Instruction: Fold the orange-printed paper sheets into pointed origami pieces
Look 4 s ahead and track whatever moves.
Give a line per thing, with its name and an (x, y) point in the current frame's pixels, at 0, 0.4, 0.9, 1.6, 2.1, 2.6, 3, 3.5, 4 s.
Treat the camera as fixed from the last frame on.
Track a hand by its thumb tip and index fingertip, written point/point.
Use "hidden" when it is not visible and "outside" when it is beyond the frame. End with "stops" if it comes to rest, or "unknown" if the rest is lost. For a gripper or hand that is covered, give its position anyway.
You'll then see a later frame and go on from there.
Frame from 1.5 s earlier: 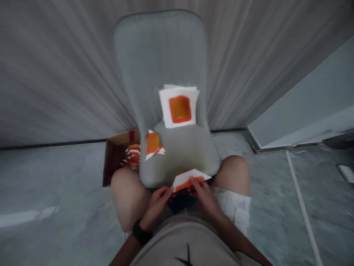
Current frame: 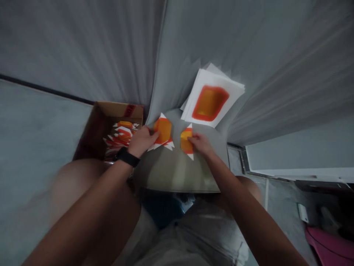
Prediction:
folded orange and white origami piece: (188, 141) (180, 136) (177, 130) hidden hidden hidden hidden hidden hidden
stack of folded orange origami pieces: (163, 132) (167, 133) (176, 137) (166, 128) (165, 127) (167, 133) stops
white paper sheet with orange square: (210, 102) (210, 102) (210, 102) (210, 102) (210, 102) (209, 103) (207, 100) (215, 101) (201, 165)
left hand: (159, 132)/(152, 133) (164, 130)/(157, 133) (174, 132)/(170, 134) (162, 129)/(159, 128) (169, 126)/(169, 124) (232, 82)/(237, 78) (234, 88)/(234, 86) (242, 95)/(242, 95) (198, 189)/(203, 190)
right hand: (186, 136)/(188, 137) (176, 131)/(176, 131) (180, 123)/(175, 129) (169, 128)/(172, 122) (196, 173)/(194, 161) (197, 175)/(196, 162) (196, 174)/(198, 162) (198, 175)/(199, 163) (210, 178)/(207, 169)

